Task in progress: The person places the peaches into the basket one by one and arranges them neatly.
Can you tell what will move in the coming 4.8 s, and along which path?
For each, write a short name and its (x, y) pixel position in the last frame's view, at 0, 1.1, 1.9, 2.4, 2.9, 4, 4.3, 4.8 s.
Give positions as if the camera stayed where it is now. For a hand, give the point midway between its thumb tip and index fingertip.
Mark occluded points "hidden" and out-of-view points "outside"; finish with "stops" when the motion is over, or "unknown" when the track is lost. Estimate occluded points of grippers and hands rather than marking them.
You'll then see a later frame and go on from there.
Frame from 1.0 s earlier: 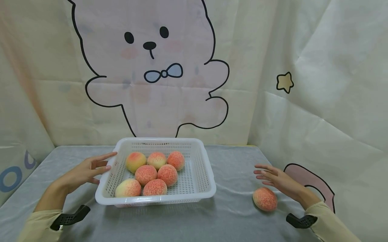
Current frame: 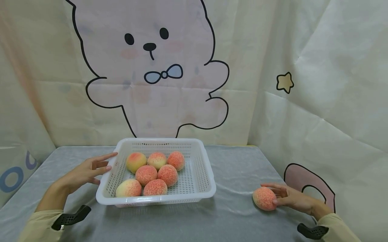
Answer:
pink-orange peach: (265, 199) (259, 184) (244, 171) (236, 164) (230, 163) (209, 162) (203, 164) (193, 169)
right hand: (271, 194) (265, 179) (250, 167) (242, 161) (236, 159) (213, 160) (207, 162) (197, 167)

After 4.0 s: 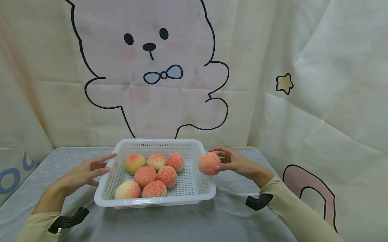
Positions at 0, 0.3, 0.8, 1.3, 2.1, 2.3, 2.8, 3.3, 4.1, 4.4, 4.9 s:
pink-orange peach: (209, 163) (203, 165) (192, 170) (183, 180) (181, 188) (181, 188) (181, 189) (184, 187) stops
right hand: (213, 161) (207, 163) (196, 168) (186, 178) (183, 188) (183, 188) (179, 184) (181, 179) (185, 164) (187, 160) (194, 153)

